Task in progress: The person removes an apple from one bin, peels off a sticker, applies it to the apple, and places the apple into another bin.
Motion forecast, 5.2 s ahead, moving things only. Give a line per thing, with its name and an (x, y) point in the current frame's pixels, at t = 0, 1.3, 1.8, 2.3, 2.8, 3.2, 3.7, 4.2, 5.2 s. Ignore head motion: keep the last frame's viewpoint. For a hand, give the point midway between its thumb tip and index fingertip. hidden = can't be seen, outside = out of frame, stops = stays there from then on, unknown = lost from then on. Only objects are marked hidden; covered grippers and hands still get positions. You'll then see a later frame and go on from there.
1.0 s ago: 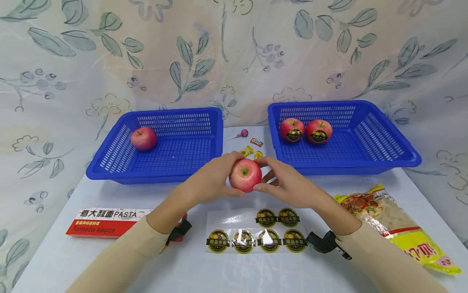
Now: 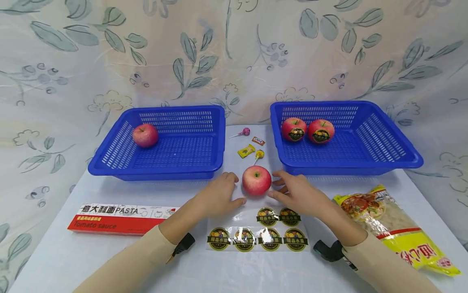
round black and gold sticker: (267, 216) (267, 216) (264, 215) (257, 204) (256, 194) stops
left hand: (243, 194) (257, 220) (256, 222) (250, 208) (250, 195) stops
right hand: (271, 187) (270, 214) (271, 208) (264, 201) (265, 192) (265, 189) (263, 182) stops

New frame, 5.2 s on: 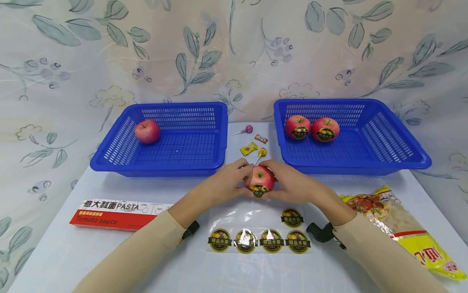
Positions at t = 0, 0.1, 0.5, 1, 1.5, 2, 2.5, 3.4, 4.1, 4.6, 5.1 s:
red apple: (260, 180) (261, 181) (290, 187) (324, 141) (344, 122) (356, 125) stops
round black and gold sticker: (258, 190) (260, 191) (294, 200) (327, 153) (347, 131) (356, 132) stops
left hand: (252, 190) (252, 189) (266, 173) (288, 156) (292, 156) (293, 157) (289, 156) (201, 109) (154, 112) (147, 125) (152, 129)
right hand: (262, 182) (264, 183) (294, 188) (326, 142) (348, 120) (362, 123) (359, 125) (276, 137) (230, 162) (223, 163) (225, 162)

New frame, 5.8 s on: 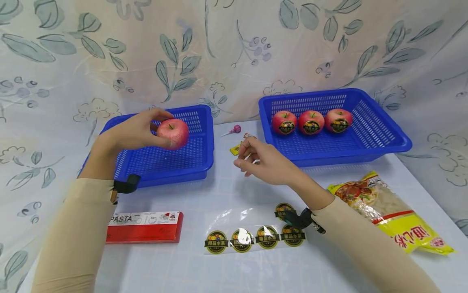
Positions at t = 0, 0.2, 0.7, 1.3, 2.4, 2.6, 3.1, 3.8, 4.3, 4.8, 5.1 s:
red apple: (173, 134) (195, 138) (239, 165) (243, 181) stops
round black and gold sticker: (285, 212) (285, 212) (285, 212) (285, 212) (285, 212) (285, 212) (286, 211) (277, 207) (256, 204) (246, 195) (245, 193)
left hand: (175, 132) (197, 137) (241, 167) (245, 181) (255, 202) (266, 210) (274, 215) (268, 216) (248, 204) (238, 194) (237, 192)
right hand: (238, 160) (242, 162) (252, 169) (253, 182) (280, 196) (283, 205) (287, 210) (282, 202) (260, 200) (258, 191) (258, 191)

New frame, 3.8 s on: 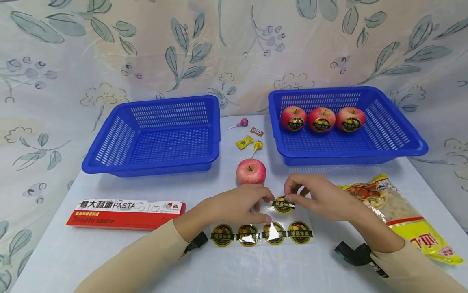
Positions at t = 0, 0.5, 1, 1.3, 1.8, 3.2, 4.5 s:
red apple: (251, 173) (251, 173) (251, 173) (250, 173) (252, 174) (253, 178) (301, 129)
round black and gold sticker: (284, 204) (262, 201) (252, 190) (251, 189) (253, 186) (253, 190) (302, 138)
left hand: (273, 213) (254, 199) (244, 189) (243, 187) (245, 184) (246, 187) (281, 158)
right hand: (289, 200) (266, 196) (265, 187) (264, 187) (264, 183) (256, 178) (303, 128)

